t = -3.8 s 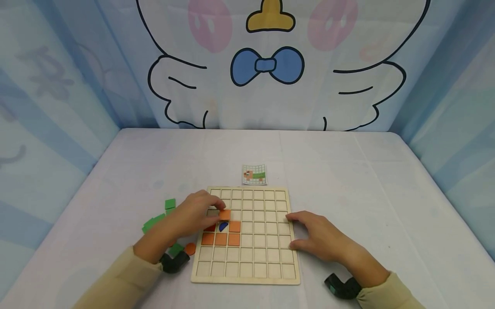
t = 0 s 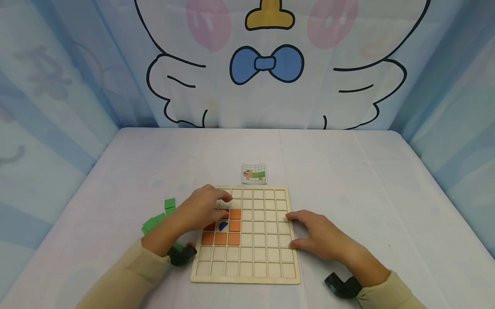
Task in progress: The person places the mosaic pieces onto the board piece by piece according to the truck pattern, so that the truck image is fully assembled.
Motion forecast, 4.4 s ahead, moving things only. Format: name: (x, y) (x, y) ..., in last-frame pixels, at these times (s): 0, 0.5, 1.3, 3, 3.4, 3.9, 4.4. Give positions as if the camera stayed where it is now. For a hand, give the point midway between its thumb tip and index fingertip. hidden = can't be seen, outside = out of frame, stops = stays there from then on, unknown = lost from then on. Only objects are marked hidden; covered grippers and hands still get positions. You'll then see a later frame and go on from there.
green square tile: (170, 203) (170, 203) (170, 203) (170, 201) (181, 201) (202, 210) (220, 223)
left hand: (232, 206) (207, 206) (179, 204) (171, 201) (183, 200) (203, 210) (221, 222)

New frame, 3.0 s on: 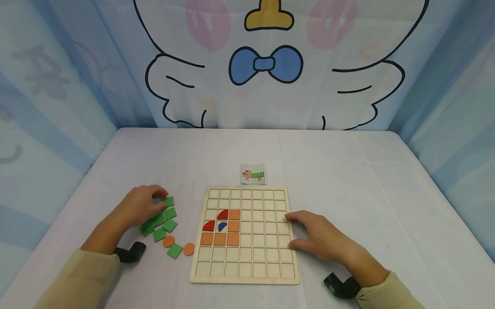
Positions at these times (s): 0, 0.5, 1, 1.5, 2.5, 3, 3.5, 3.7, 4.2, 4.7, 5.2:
green square tile: (169, 202) (180, 201) (201, 210) (219, 224) (243, 235) (244, 238) stops
left hand: (170, 201) (182, 200) (202, 211) (220, 223) (245, 233) (247, 235) (247, 236) (247, 237) (247, 234) (229, 219) (201, 213)

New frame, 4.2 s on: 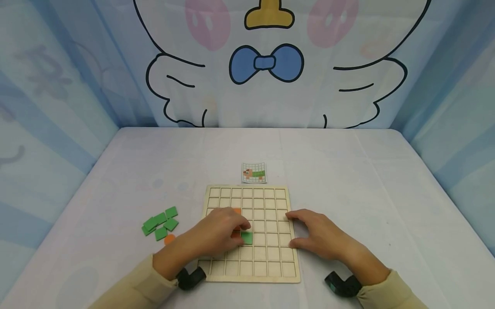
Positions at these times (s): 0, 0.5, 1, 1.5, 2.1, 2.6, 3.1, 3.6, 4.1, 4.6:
green square tile: (176, 250) (176, 250) (176, 250) (176, 250) (177, 250) (178, 245) (184, 239) (191, 233) (193, 227) (205, 226)
left hand: (248, 233) (230, 218) (202, 212) (187, 225) (181, 239) (183, 242) (186, 237) (190, 233) (193, 226) (204, 225)

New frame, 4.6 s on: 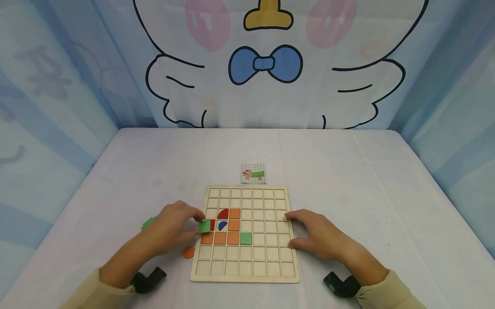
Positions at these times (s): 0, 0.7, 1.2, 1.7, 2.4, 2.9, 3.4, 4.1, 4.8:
green square tile: (205, 227) (232, 230) (245, 231) (250, 233) (252, 234) (256, 236) (259, 238) stops
left hand: (204, 225) (232, 227) (245, 229) (250, 230) (252, 231) (255, 233) (257, 235) stops

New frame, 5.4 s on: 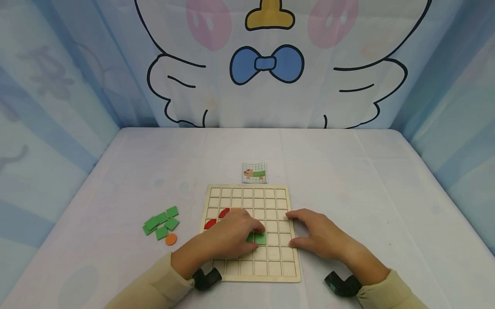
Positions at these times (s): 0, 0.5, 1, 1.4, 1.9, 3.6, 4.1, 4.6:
left hand: (263, 238) (263, 238) (254, 229) (239, 219) (220, 217) (174, 210) stops

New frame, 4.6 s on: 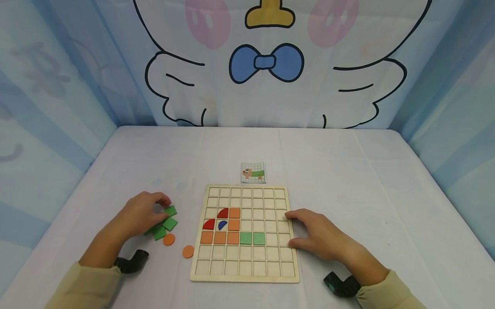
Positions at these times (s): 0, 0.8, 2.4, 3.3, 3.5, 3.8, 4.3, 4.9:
green square tile: (171, 210) (172, 208) (180, 205) (201, 205) (205, 207) (219, 210) (231, 215) (241, 225)
left hand: (173, 211) (172, 209) (181, 205) (200, 205) (205, 206) (217, 209) (231, 213) (241, 221)

